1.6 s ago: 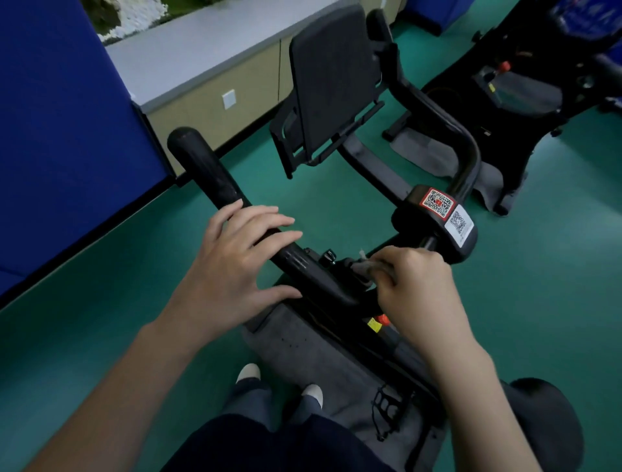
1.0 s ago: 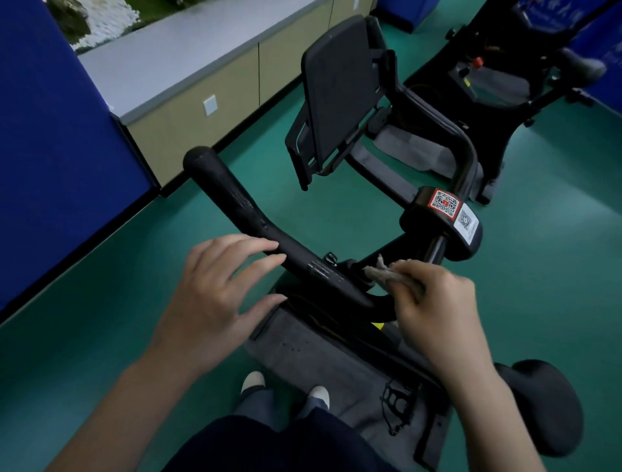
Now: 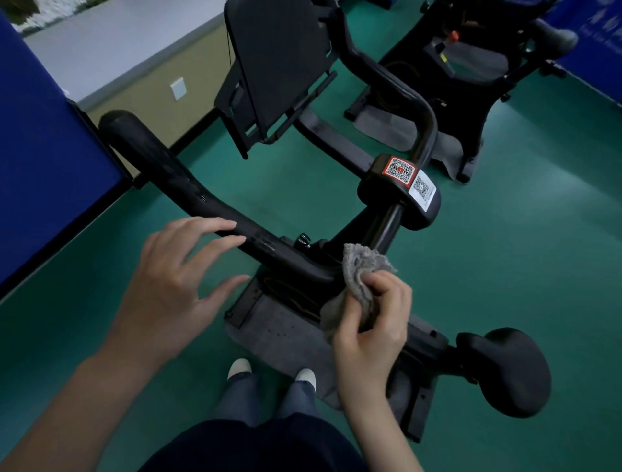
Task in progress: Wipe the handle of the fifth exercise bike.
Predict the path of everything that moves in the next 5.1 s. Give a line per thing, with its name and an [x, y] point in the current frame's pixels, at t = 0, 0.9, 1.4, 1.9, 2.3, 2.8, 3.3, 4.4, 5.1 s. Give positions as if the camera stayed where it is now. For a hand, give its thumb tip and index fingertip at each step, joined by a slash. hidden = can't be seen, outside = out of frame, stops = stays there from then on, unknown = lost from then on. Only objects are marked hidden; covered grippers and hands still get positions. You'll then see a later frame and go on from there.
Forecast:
grey rag: [358, 279] [323, 300] [314, 294] [348, 286] [276, 253] [278, 236] [274, 226] [229, 197] [311, 309]
left hand: [248, 276]/[238, 240] [246, 259]/[235, 232] [240, 253]/[236, 227] [228, 249]/[230, 227] [212, 245]/[219, 222] [211, 260]/[219, 233] [210, 254]/[219, 231] [127, 158]/[125, 120] [126, 152]/[124, 119]
right hand: [359, 293]/[362, 279] [337, 291]/[351, 292] [318, 286]/[343, 280] [349, 284]/[360, 276] [286, 238]/[291, 226] [266, 207]/[257, 210] [272, 218]/[269, 212] [222, 212]/[227, 195] [320, 319]/[327, 319]

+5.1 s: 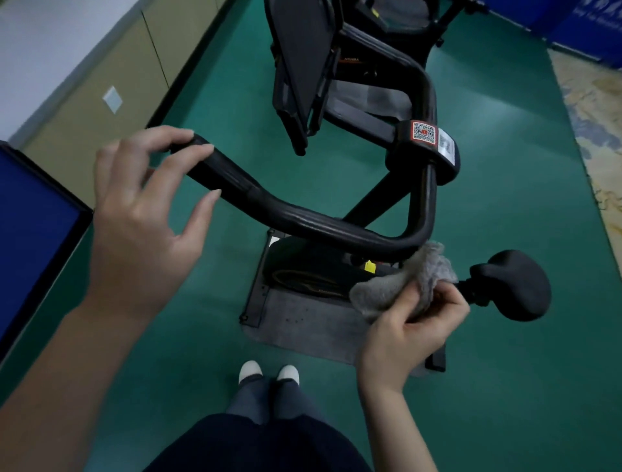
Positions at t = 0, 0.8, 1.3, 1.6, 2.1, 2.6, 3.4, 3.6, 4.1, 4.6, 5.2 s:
grey rag: [410, 278] [315, 252] [290, 243] [331, 222] [266, 168] [235, 157] [203, 142] [220, 154] [239, 166] [222, 153] [219, 172]
left hand: [210, 178]/[198, 144] [203, 179]/[199, 145] [196, 173]/[201, 143] [201, 167]/[202, 138] [197, 166]/[184, 131] [196, 168]/[180, 134] [216, 186]/[207, 189] [223, 186]/[211, 191] [220, 191]/[209, 189] [185, 170]/[174, 136] [159, 154]/[176, 133]
right hand: [419, 284]/[434, 282] [310, 246]/[333, 255] [288, 239]/[309, 243] [334, 226]/[343, 207] [266, 166]/[246, 158] [231, 131]/[208, 122] [186, 122]/[158, 131] [216, 135]/[179, 129] [227, 140]/[198, 130] [234, 168]/[218, 145] [222, 202]/[214, 180]

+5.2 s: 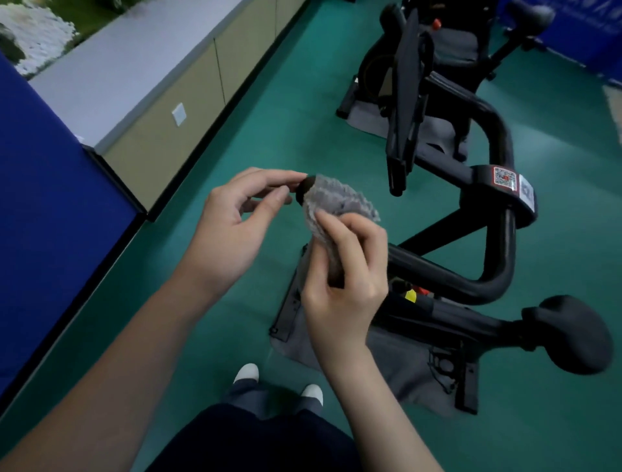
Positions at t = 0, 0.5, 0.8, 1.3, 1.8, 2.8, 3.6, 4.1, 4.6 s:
grey rag: [334, 209] [365, 281] [315, 244] [348, 255] [349, 178] [357, 219] [401, 241] [431, 248] [433, 255]
left hand: [287, 190]/[307, 175] [299, 193]/[307, 177] [299, 195]/[309, 172] [298, 193]/[307, 173] [309, 199]/[305, 174] [321, 210]/[302, 191] [325, 212]/[303, 191] [347, 224]/[298, 188] [337, 249]/[289, 214]
right hand: [333, 235]/[329, 216] [381, 282]/[398, 284] [323, 249]/[338, 252] [365, 244]/[372, 237] [352, 166]/[339, 151] [341, 194]/[324, 202] [388, 221]/[376, 231] [412, 232]/[403, 238] [425, 230]/[416, 234]

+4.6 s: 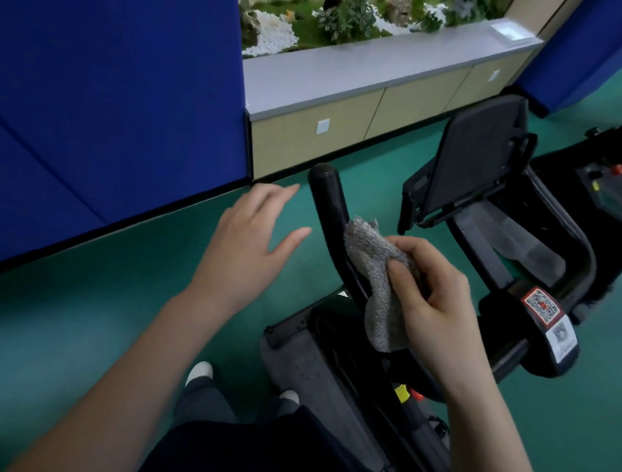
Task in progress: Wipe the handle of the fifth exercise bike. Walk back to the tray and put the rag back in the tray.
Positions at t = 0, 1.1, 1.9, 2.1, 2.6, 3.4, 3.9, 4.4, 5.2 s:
grey rag: [379, 282] [18, 296] [197, 186] [199, 156] [190, 87] [307, 78] [347, 29] [402, 37] [474, 35]
left hand: [309, 226]/[297, 183] outside [109, 252]/[104, 233] [122, 206]/[120, 190] [152, 112]/[156, 102] [265, 96]/[269, 90] [304, 63]/[305, 61] [359, 54]/[359, 50] [421, 49]/[417, 46]
right hand: [388, 260]/[373, 251] [31, 283]/[10, 274] [205, 177]/[199, 169] [209, 148]/[203, 139] [201, 82]/[197, 72] [316, 75]/[316, 68] [354, 27]/[353, 20] [408, 37]/[407, 31] [480, 33]/[479, 28]

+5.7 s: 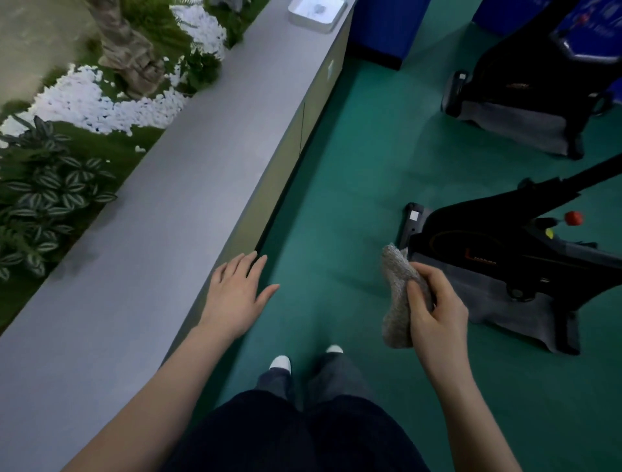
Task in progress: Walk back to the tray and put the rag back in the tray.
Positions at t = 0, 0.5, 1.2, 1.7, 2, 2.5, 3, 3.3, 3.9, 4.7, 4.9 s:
grey rag: [400, 294] [464, 166] [382, 55] [432, 27] outside outside outside outside outside outside outside
left hand: [276, 281]/[261, 251] [348, 188]/[330, 168] [308, 89]/[294, 81] [356, 50]/[345, 41] [400, 19]/[390, 9] outside outside outside outside outside outside
right hand: [408, 282]/[402, 270] [473, 155]/[466, 145] [388, 47]/[382, 39] [437, 24]/[434, 13] outside outside outside outside outside outside outside

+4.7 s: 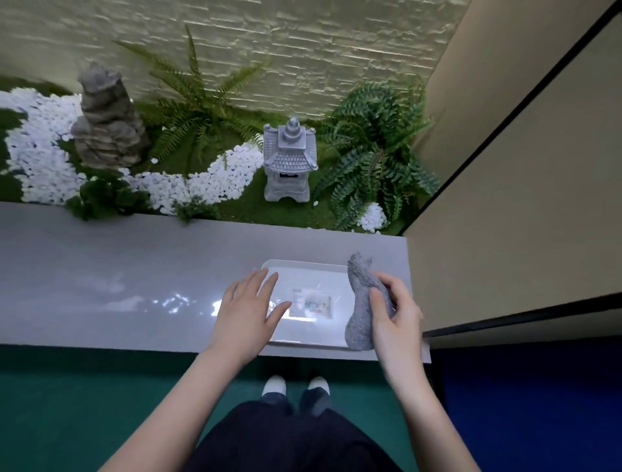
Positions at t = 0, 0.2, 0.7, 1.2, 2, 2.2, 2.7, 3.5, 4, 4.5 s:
grey rag: [363, 300] [348, 275] [337, 261] [347, 265] [349, 273] [351, 272] [364, 277] [354, 263] [350, 282] [345, 296]
left hand: [285, 298]/[274, 268] [303, 269]/[295, 254] [322, 243]/[342, 253] [325, 245]/[347, 253] [338, 253]/[341, 251] [338, 250]/[347, 246] [351, 279]/[343, 259] [348, 257]/[351, 233] [338, 267]/[363, 267] [340, 278]/[355, 294]
right hand: [372, 291]/[366, 278] [354, 268]/[349, 252] [326, 271]/[328, 249] [349, 271]/[360, 249] [371, 257]/[366, 249] [373, 254]/[366, 244] [387, 246]/[382, 239] [369, 250]/[367, 232] [353, 283]/[371, 263] [345, 287]/[345, 279]

